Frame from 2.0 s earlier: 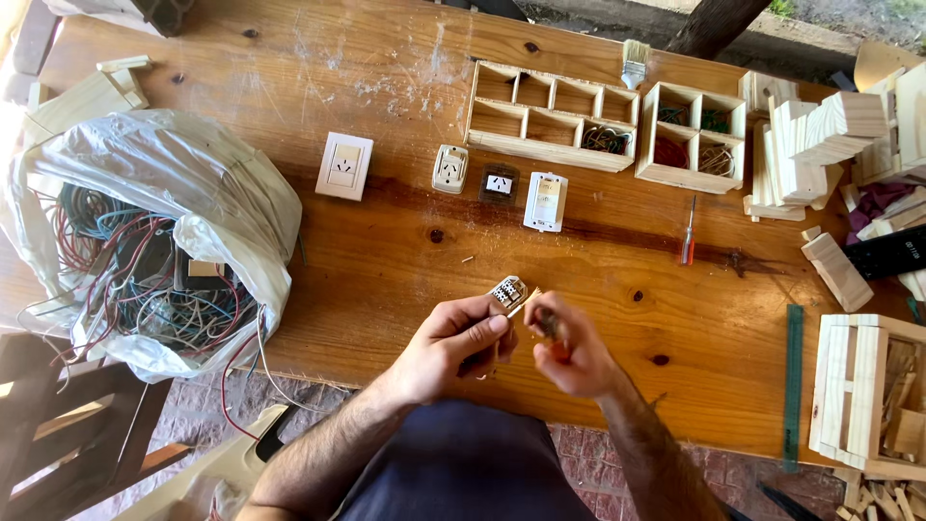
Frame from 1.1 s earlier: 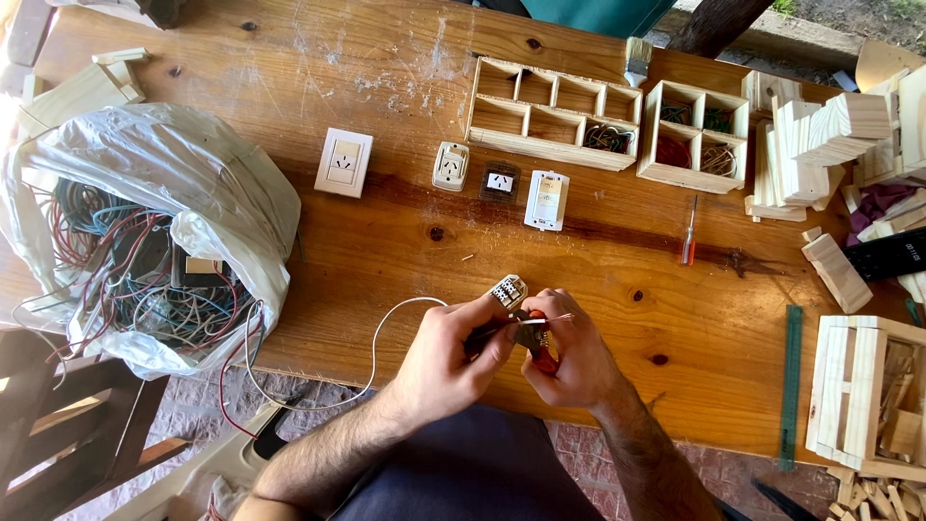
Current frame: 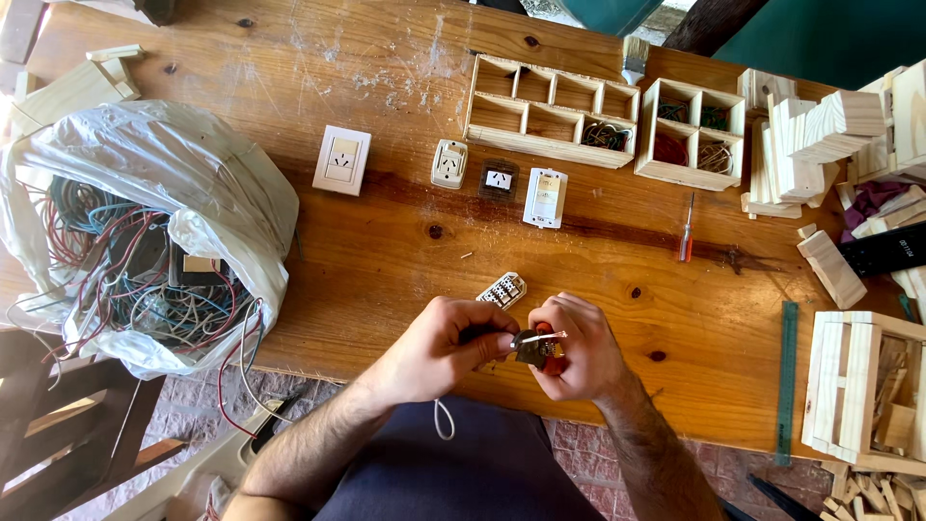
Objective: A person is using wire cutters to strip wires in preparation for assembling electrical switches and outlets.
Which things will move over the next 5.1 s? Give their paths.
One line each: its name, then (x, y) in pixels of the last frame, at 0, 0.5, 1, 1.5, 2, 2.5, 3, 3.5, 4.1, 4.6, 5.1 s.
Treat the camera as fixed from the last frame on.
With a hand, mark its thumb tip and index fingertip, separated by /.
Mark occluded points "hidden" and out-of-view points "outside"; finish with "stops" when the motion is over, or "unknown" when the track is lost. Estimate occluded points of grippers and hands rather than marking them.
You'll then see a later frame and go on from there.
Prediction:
red-handled cutters: (541, 349) (538, 338) (532, 332) (534, 339) (538, 347) (540, 344) (543, 344) (540, 338) (535, 335) stops
white wire: (444, 431) (362, 335) (373, 323) (468, 385) (460, 460) (458, 462) (471, 416) (401, 315) (337, 277) (380, 286) (364, 300)
left hand: (511, 339)/(511, 346) (510, 317)/(506, 327) (504, 292)/(508, 292) (511, 310)/(510, 313) (509, 324)/(508, 356) (520, 318)/(509, 353) (518, 326)/(524, 350) (517, 328)/(515, 322) (511, 311)/(501, 317) (516, 320)/(513, 305) (509, 311)/(512, 308)
right hand: (532, 349)/(530, 335) (530, 341)/(526, 325) (528, 356)/(520, 339) (534, 347)/(525, 330) (528, 349)/(528, 334) (534, 346)/(533, 329) (541, 350)/(534, 332) (540, 346)/(532, 332) (532, 341)/(533, 335) (537, 337)/(534, 321) (544, 333)/(540, 318)

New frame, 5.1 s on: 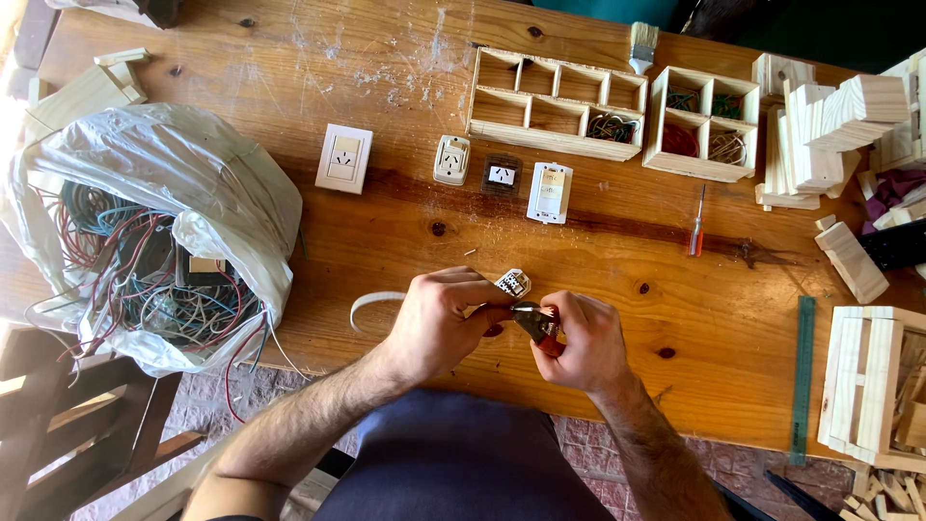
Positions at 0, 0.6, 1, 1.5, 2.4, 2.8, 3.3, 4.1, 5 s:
white wire: (362, 300) (352, 250) (372, 302) (335, 263) (357, 309) (315, 306) (340, 319) (345, 308) (351, 334)
left hand: (509, 309)/(511, 306) (509, 308)/(500, 303) (502, 321)/(500, 322) (504, 316)/(496, 322) (492, 307)/(479, 296) (497, 294)/(488, 299) (499, 301)/(501, 301) (505, 302)/(505, 300) (513, 315)/(503, 316)
right hand: (547, 330)/(542, 316) (542, 329)/(541, 315) (543, 335)/(540, 320) (540, 338)/(538, 326) (532, 333)/(533, 327) (538, 332)/(535, 323) (541, 341)/(536, 334) (541, 344)/(537, 337) (534, 346)/(521, 321)

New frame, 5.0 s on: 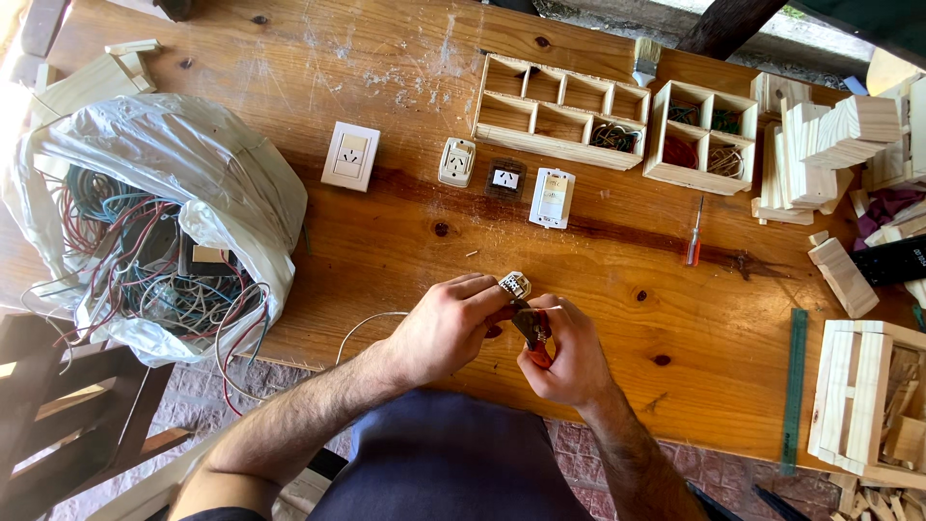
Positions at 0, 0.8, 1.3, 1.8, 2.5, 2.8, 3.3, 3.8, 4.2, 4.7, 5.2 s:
red-handled cutters: (532, 330) (532, 327) (538, 333) (541, 341) (540, 322) (523, 331) (534, 353) (538, 358) (674, 342) (554, 325) (564, 345)
white wire: (357, 326) (398, 312) (440, 408) (403, 416) (462, 382) (531, 305) (406, 415) (449, 439) (451, 449) (412, 329) (395, 337)
left hand: (518, 313)/(508, 314) (510, 316)/(510, 307) (510, 320)/(512, 323) (510, 328)/(516, 344) (508, 311)/(502, 290) (494, 304)/(500, 307) (511, 350)/(510, 356) (529, 351)/(529, 364) (534, 372)/(535, 388) (521, 319)/(526, 326) (544, 333)/(545, 325)
right hand: (535, 347)/(524, 321) (535, 345)/(526, 314) (542, 337)/(541, 322) (532, 344)/(529, 326) (535, 330)/(535, 318) (520, 343)/(519, 329) (527, 351)/(530, 332) (505, 354)/(518, 351) (608, 352)/(639, 324) (554, 346)/(546, 310) (563, 361)/(556, 346)

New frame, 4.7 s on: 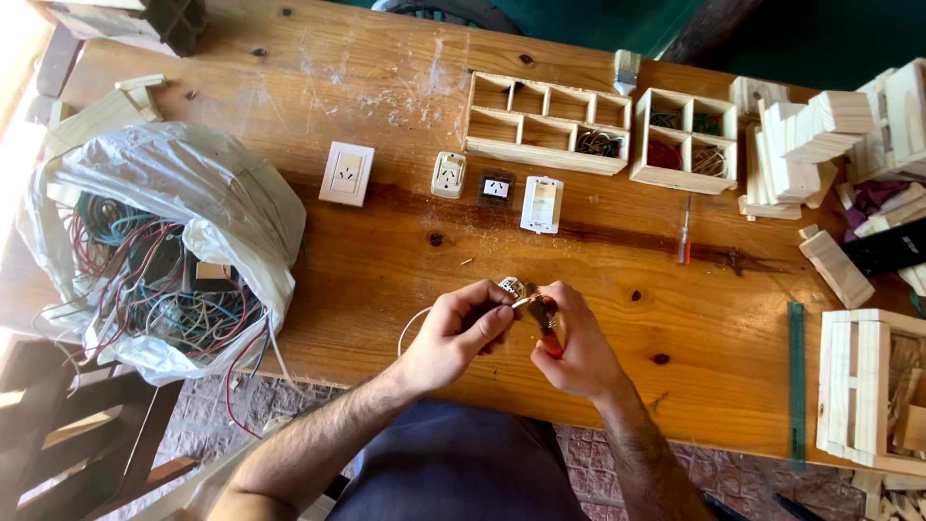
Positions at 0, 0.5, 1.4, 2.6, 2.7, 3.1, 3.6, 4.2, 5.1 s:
red-handled cutters: (546, 323) (555, 341) (590, 331) (587, 327) (584, 328) (582, 327) (585, 334) stops
white wire: (405, 330) (389, 337) (418, 320) (455, 342) (460, 345) (467, 355) (421, 410) (516, 437) (428, 367)
left hand: (510, 315)/(516, 322) (533, 327)/(533, 320) (573, 320)/(578, 316) (579, 309)/(582, 305) (576, 306)/(582, 303) (576, 308)/(584, 315) (562, 311)/(564, 337) (567, 312)/(559, 345) (575, 315)/(579, 307)
right hand: (546, 344)/(536, 308) (555, 357)/(547, 342) (591, 350)/(574, 314) (588, 345)/(576, 310) (586, 346)/(575, 311) (583, 345)/(575, 312) (576, 337)/(579, 316) (576, 333)/(584, 317) (583, 330)/(584, 312)

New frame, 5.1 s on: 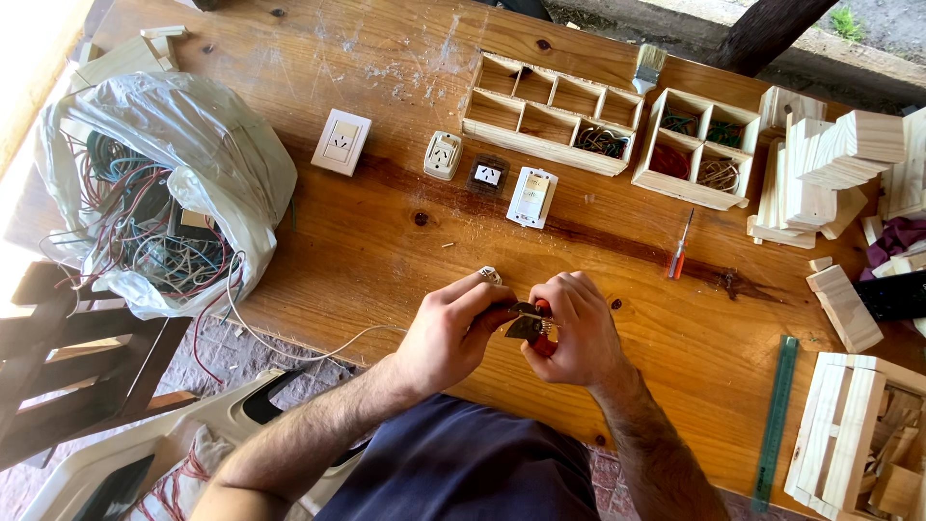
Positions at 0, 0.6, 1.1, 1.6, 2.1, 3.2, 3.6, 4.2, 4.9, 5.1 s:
white wire: (357, 336) (358, 362) (338, 374) (365, 350) (372, 310) (356, 287) (347, 294) (351, 288) (378, 291) (378, 280)
left hand: (516, 308)/(521, 300) (516, 311)/(519, 312) (517, 319)/(525, 325) (513, 317)/(516, 308) (509, 307)/(507, 304) (500, 302)/(495, 306) (497, 301)/(492, 300) (501, 302)/(503, 303) stops

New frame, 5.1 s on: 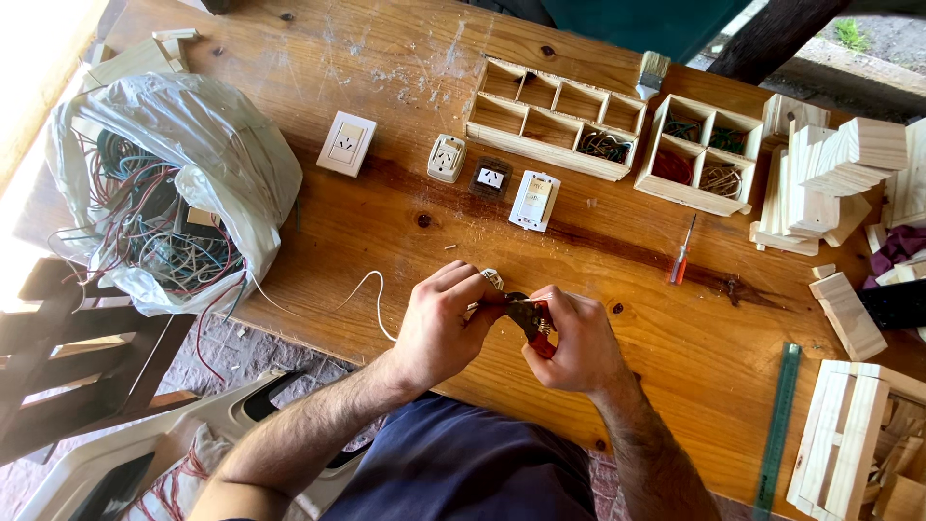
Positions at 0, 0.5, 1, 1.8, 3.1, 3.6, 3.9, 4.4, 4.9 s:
red-handled cutters: (532, 323) (531, 322) (551, 322) (545, 331) (542, 349) (550, 344) (559, 343) (555, 339) (554, 355)
white wire: (380, 278) (366, 255) (391, 283) (363, 314) (370, 298) (368, 298) (364, 292) (362, 295) (359, 286)
left hand: (507, 303)/(500, 301) (509, 300)/(498, 301) (527, 302)/(528, 298) (517, 300)/(517, 294) (533, 320)/(491, 316) (543, 313)/(491, 302) (550, 325)/(496, 301) (547, 308)/(546, 294) (547, 329)/(548, 317)
right hand: (527, 334)/(531, 318) (527, 335)/(533, 321) (543, 333)/(547, 316) (541, 350)/(536, 334) (522, 366)/(530, 351) (523, 356)/(534, 343) (526, 354)/(538, 341) (540, 357)/(545, 347) (537, 369)/(549, 358)

